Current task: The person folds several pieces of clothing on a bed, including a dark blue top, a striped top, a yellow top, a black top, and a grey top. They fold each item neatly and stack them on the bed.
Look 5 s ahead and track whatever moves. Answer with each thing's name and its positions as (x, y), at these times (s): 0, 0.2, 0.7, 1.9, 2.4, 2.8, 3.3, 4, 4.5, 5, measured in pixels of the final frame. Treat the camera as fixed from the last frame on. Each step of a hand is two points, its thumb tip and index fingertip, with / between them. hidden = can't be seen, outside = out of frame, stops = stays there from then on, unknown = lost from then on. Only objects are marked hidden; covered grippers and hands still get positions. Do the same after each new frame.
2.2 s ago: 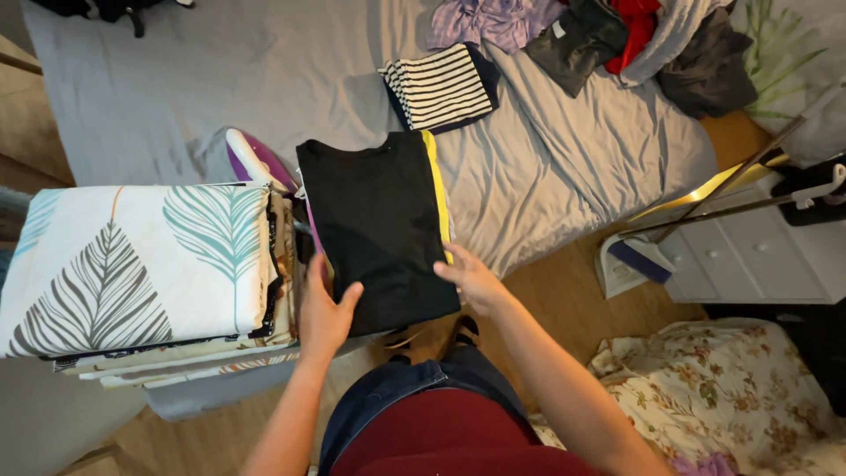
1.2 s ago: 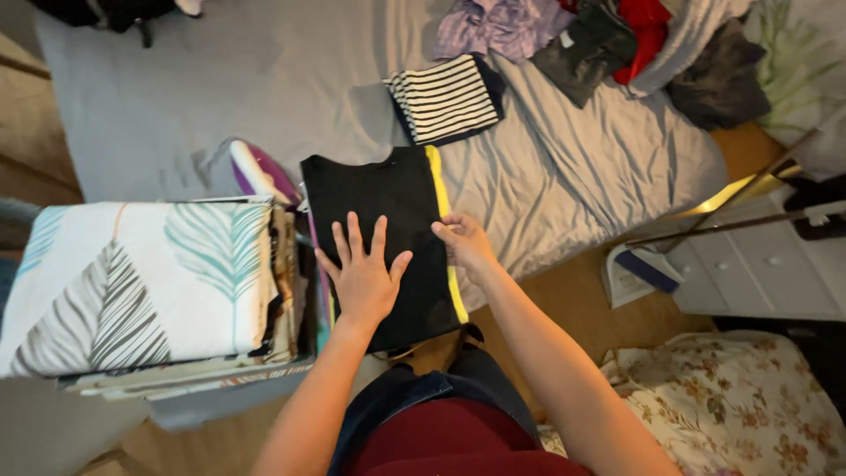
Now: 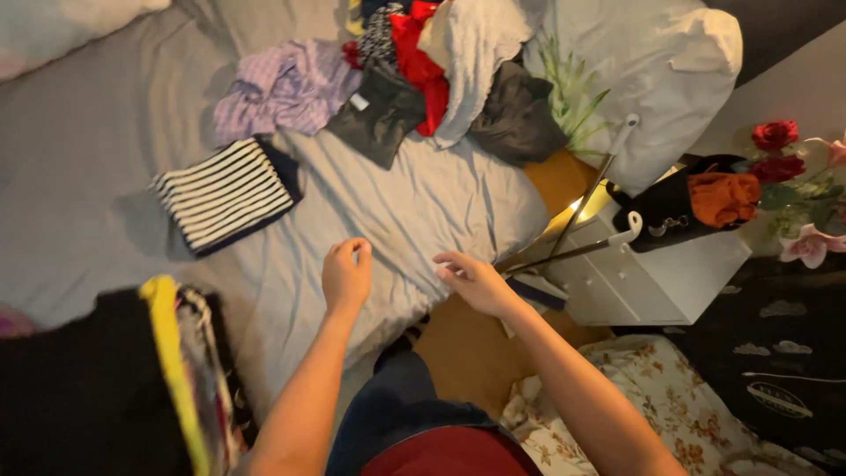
grey T-shirt: (377, 116) (377, 116) (362, 119) (438, 210) (507, 204) (510, 216) (539, 213) (356, 277) (347, 229) (407, 216)
left hand: (368, 247)/(362, 243) (362, 174)/(360, 177) (348, 101)/(332, 90) (438, 128)/(438, 121) (529, 238)/(530, 213) (410, 242)/(410, 241) (566, 266)/(568, 262) (181, 328)/(181, 317) (285, 66)/(302, 51) (409, 246)/(409, 212)
right hand: (439, 270)/(437, 259) (426, 230)/(422, 221) (417, 180)/(411, 183) (473, 178)/(473, 178) (553, 190)/(565, 198) (690, 146)/(680, 148) (566, 312)/(550, 224) (503, 274)/(491, 260) (489, 243)/(499, 233) (496, 245)/(512, 226)

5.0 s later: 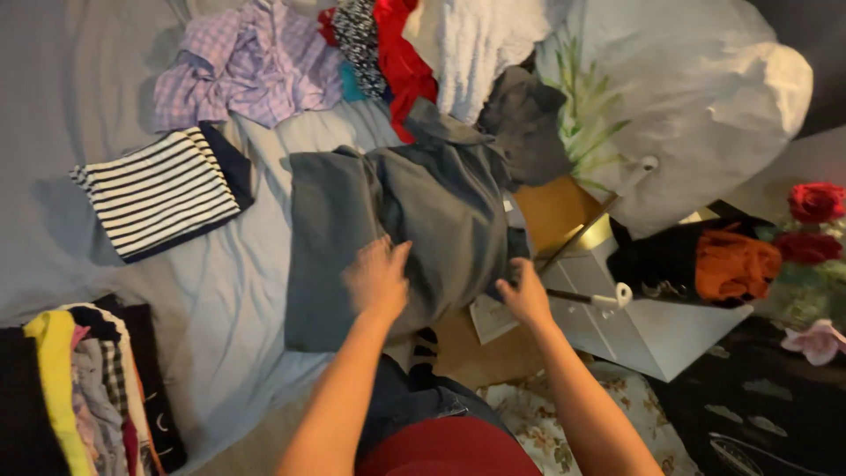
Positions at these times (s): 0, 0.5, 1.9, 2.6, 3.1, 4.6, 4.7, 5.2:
grey T-shirt: (403, 231) (389, 232) (380, 259) (335, 188) (327, 174) (351, 252) stops
left hand: (402, 283)/(404, 245) (314, 308)/(290, 306) (260, 268)/(248, 285) (91, 208)/(52, 204) (110, 284)/(102, 281) (407, 251)/(395, 249) (409, 242)/(399, 247) (408, 261)/(416, 278)
right hand: (498, 280)/(518, 259) (423, 274)/(425, 251) (476, 203)/(486, 207) (575, 63)/(588, 68) (563, 152)/(575, 132) (449, 231)/(454, 216) (449, 229)/(453, 216) (470, 257)/(469, 253)

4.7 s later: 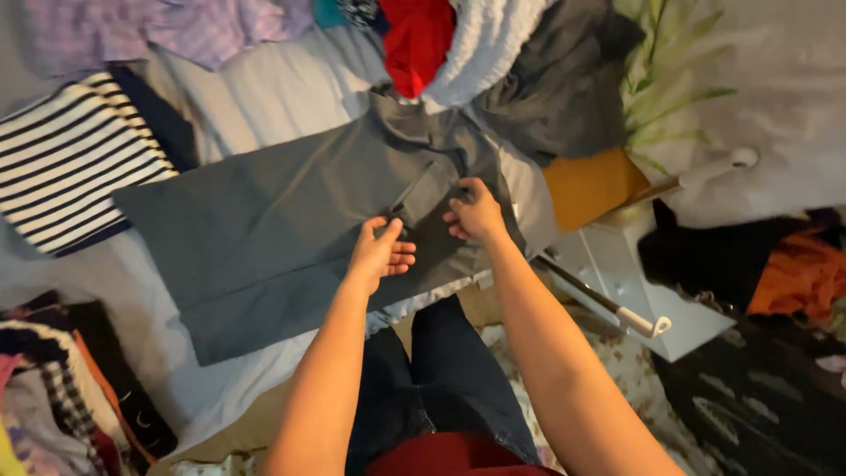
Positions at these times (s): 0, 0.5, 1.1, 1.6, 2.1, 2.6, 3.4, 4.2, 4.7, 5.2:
grey T-shirt: (324, 225) (323, 222) (328, 235) (333, 233) (310, 243) (322, 248) (327, 266) (331, 245) (331, 238) (322, 248)
left hand: (400, 223)/(388, 221) (398, 248)/(408, 264) (305, 244)/(304, 240) (252, 194)/(238, 164) (196, 207)/(192, 190) (180, 231)/(171, 227) (180, 303)/(177, 300) (414, 242)/(414, 215) (415, 231)/(438, 210) (403, 245)/(418, 226)
right hand: (452, 203)/(459, 184) (475, 237)/(474, 232) (484, 208)/(488, 193) (468, 165)/(481, 140) (407, 155)/(428, 141) (423, 149)/(432, 142) (450, 241)/(435, 221) (475, 146)/(489, 164) (490, 150)/(499, 153) (443, 242)/(438, 223)

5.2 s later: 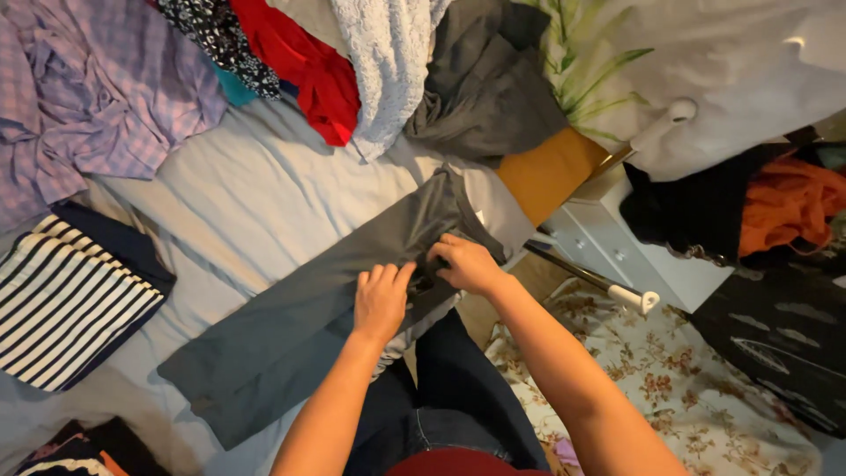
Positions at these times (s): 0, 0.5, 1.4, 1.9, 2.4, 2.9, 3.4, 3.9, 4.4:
grey T-shirt: (330, 317) (327, 319) (333, 317) (342, 315) (360, 313) (401, 278) (403, 265) stops
left hand: (405, 290)/(414, 268) (397, 268)/(392, 246) (424, 273)/(411, 237) (252, 360)/(207, 358) (245, 375)/(236, 373) (441, 334)/(413, 286) (379, 325)/(358, 300) (355, 315)/(323, 300) (368, 298)/(350, 300)
right hand: (442, 274)/(431, 257) (436, 241)/(438, 232) (444, 193)/(456, 172) (406, 291)/(406, 253) (391, 319)/(393, 287) (474, 241)/(432, 253) (455, 238)/(455, 213) (458, 241)/(468, 203) (462, 251)/(458, 229)

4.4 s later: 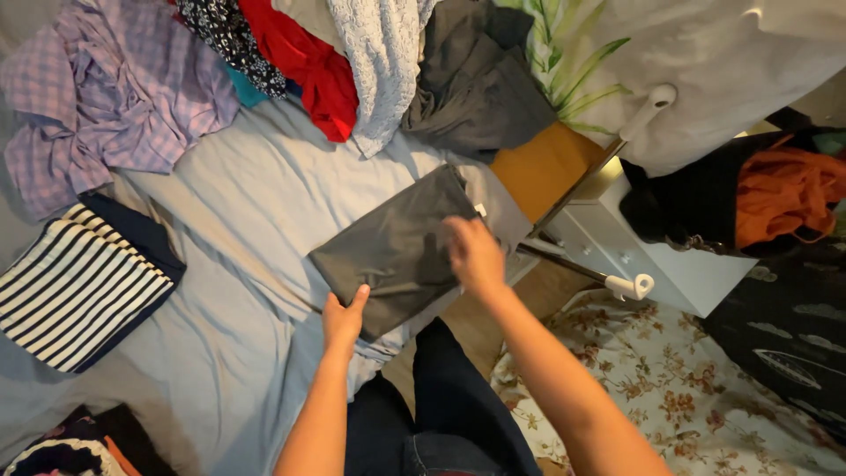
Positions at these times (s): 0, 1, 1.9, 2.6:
grey T-shirt: (400, 251) (396, 258) (400, 268) (311, 216)
left hand: (367, 287)/(351, 290) (415, 366)/(416, 338) (384, 288)/(390, 283) (275, 225)/(283, 199)
right hand: (457, 239)/(453, 216) (469, 244)/(448, 238) (433, 282)/(434, 262) (335, 185)/(328, 141)

